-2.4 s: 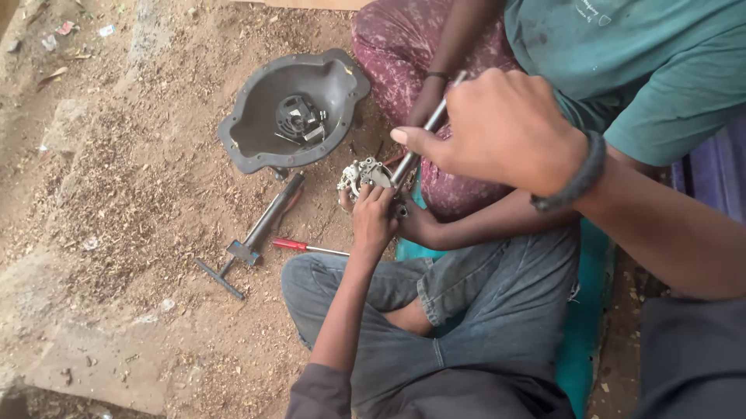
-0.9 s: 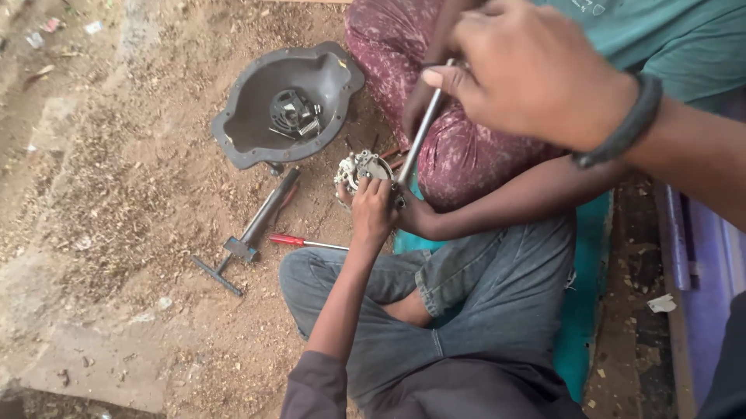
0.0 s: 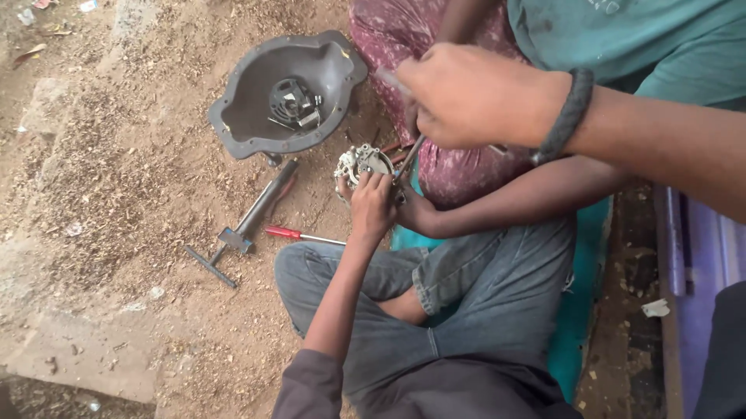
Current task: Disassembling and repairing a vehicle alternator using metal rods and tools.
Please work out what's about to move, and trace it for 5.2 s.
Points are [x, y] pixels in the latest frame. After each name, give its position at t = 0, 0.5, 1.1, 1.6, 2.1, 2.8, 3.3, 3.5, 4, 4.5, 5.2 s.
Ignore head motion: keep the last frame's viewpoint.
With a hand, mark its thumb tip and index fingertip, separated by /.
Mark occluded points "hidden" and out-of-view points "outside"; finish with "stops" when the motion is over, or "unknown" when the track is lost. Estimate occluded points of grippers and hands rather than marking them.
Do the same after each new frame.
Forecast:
silver T-handle socket wrench: [417, 144] [412, 148] [405, 152] [406, 147] [397, 147] [396, 140] [399, 147] [403, 147] [410, 143] [423, 131] [432, 127]
left hand: [392, 191]/[393, 180] [389, 204]/[392, 187] [386, 197]/[386, 187] [386, 197]/[387, 188] [385, 199]/[394, 186] [387, 189]/[388, 179] [394, 188]/[399, 177] [394, 186]/[398, 174] [391, 162]/[403, 158] [440, 95]/[413, 78] [444, 97]/[421, 75]
right hand: [425, 108]/[427, 92] [440, 155]/[425, 146] [420, 144]/[404, 133] [426, 113]/[431, 88] [413, 153]/[419, 146] [385, 166]/[392, 142] [397, 164]/[394, 155] [399, 163]/[395, 155] [405, 174]/[398, 169] [388, 180]/[386, 172] [389, 149]/[396, 126]

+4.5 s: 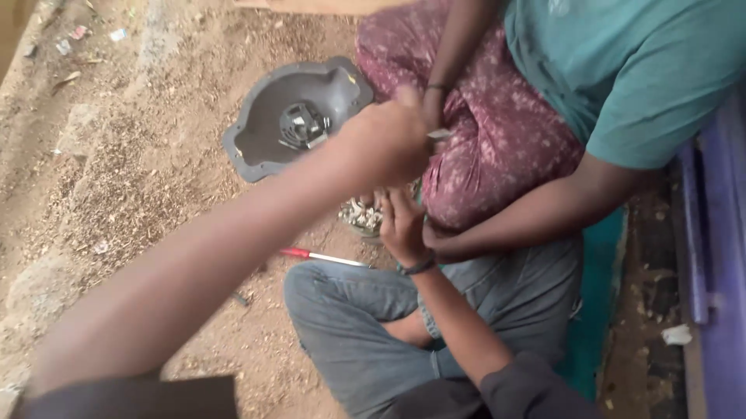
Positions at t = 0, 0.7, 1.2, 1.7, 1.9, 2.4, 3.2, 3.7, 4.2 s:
silver T-handle socket wrench: [408, 157] [409, 155] [390, 170] [385, 168] [381, 148] [376, 180] [396, 167] [385, 178] [382, 172]
left hand: [419, 124]/[395, 108] [416, 128]/[398, 107] [383, 154]/[370, 159] [398, 131]/[427, 157] [373, 112]/[408, 95] [378, 174]/[391, 124] [410, 174]/[384, 172] [361, 152]/[387, 130] [373, 176]/[374, 136]
right hand: [378, 203]/[376, 195] [370, 175]/[377, 154] [377, 191]/[372, 176] [380, 195]/[374, 189] [378, 193]/[374, 192] [379, 200]/[374, 203] [381, 195]/[378, 191] [388, 210]/[383, 199] [384, 192]/[381, 200]

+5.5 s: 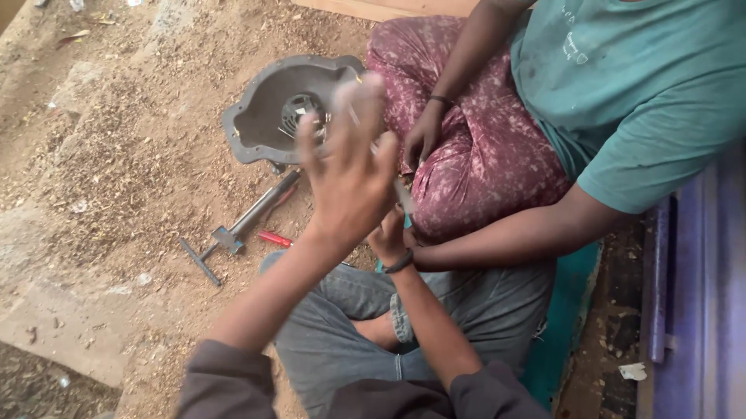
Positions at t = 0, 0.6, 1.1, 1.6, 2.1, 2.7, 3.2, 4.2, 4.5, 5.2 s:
silver T-handle socket wrench: [390, 177] [378, 135] [379, 160] [396, 158] [388, 149] [392, 162] [394, 160] [393, 161] [402, 167] [441, 173]
left hand: [393, 136]/[394, 105] [383, 106]/[386, 104] [380, 159]/[390, 149] [386, 160]/[382, 141] [389, 162]/[383, 146] [386, 166]/[387, 148] [392, 173]/[388, 123] [405, 168]/[373, 148] [397, 195]/[387, 150] [332, 225]/[328, 216]
right hand: [369, 203]/[371, 187] [354, 198]/[364, 197] [373, 191]/[370, 186] [386, 180]/[390, 180] [380, 179]/[381, 174] [371, 183]/[376, 171] [383, 188]/[381, 174] [392, 203]/[391, 180] [377, 189]/[382, 178] [429, 168]/[430, 163]

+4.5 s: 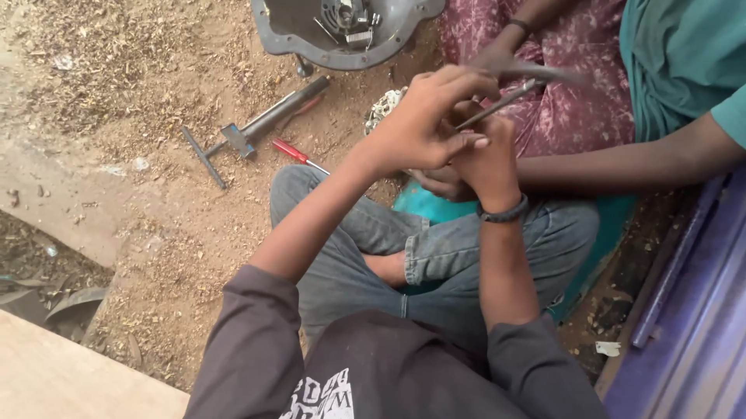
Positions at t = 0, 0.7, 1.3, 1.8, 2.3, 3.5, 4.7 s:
silver T-handle socket wrench: [490, 108] [553, 130] [534, 289] [526, 252] [548, 262] [504, 153] [441, 102]
vehicle alternator: [395, 123] [395, 123] [395, 123] [395, 123] [395, 123] [393, 134] [386, 135]
left hand: [481, 142]/[490, 84] [367, 154]/[364, 142] [353, 190]/[352, 185] [359, 197]/[360, 190] [361, 198]/[356, 181] [393, 166]/[355, 130] [390, 162]/[365, 128]
right hand: [441, 126]/[450, 114] [539, 119]/[544, 114] [535, 280]/[526, 271] [506, 273]/[505, 273] [531, 272]/[519, 272] [441, 163]/[444, 152] [399, 122]/[402, 119]

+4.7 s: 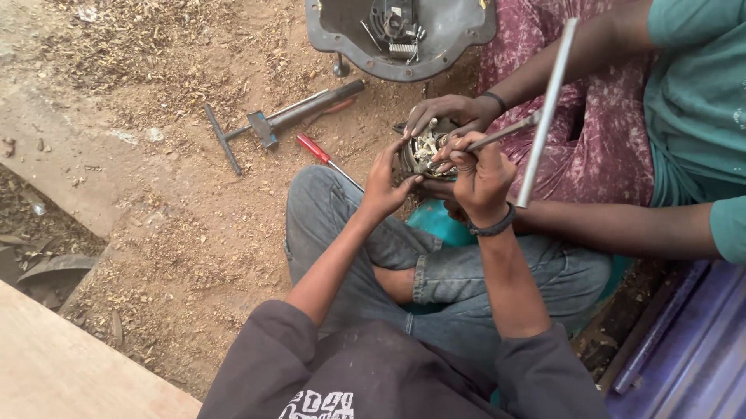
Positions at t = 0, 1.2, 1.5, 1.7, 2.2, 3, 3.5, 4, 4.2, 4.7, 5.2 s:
silver T-handle socket wrench: [501, 134] [517, 137] [501, 141] [488, 150] [487, 161] [513, 135] [503, 145] [511, 156] [510, 142] [519, 162] [494, 124]
vehicle alternator: [428, 152] [450, 150] [454, 148] [454, 153] [459, 149] stops
left hand: [420, 177]/[402, 139] [464, 185]/[410, 130] [470, 176]/[427, 116] [464, 180]/[425, 119] [453, 183]/[467, 156] [465, 165]/[471, 149] [454, 181]/[462, 167] [467, 182]/[471, 169] [466, 176]/[471, 169] [465, 185]/[472, 171] [465, 182]/[456, 162]
right hand: [453, 146]/[457, 143] [517, 109]/[536, 93] [495, 103]/[522, 38] [487, 127]/[492, 43] [482, 165]/[500, 144] [535, 147]/[549, 115] [592, 129]/[572, 112] [580, 195]/[536, 163] [487, 149]/[478, 131] [568, 171]/[547, 146] [576, 136]/[595, 105]

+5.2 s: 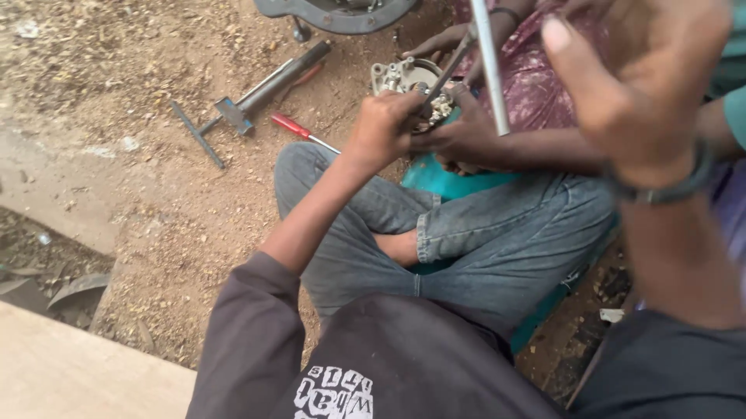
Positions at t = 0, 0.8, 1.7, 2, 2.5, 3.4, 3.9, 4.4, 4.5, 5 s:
silver T-handle socket wrench: [452, 64] [469, 80] [483, 83] [463, 110] [469, 89] [449, 103] [459, 105] [452, 106] [469, 97] [473, 86]
left hand: [434, 134]/[421, 114] [428, 136]/[427, 121] [438, 141]/[434, 124] [421, 148]/[426, 133] [434, 139]/[420, 118] [422, 142]/[425, 121] [417, 138]/[423, 128] [418, 137]/[423, 128] [425, 137]/[428, 121] [422, 124]/[424, 112]
right hand: [515, 55]/[533, 14] [477, 76]/[535, 40] [508, 75]/[536, 52] [518, 92]/[490, 52] [483, 84]/[521, 58] [468, 129]/[496, 71] [482, 71]/[518, 66] [468, 124]/[499, 64] [472, 118]/[515, 66] [520, 101]/[573, 79]

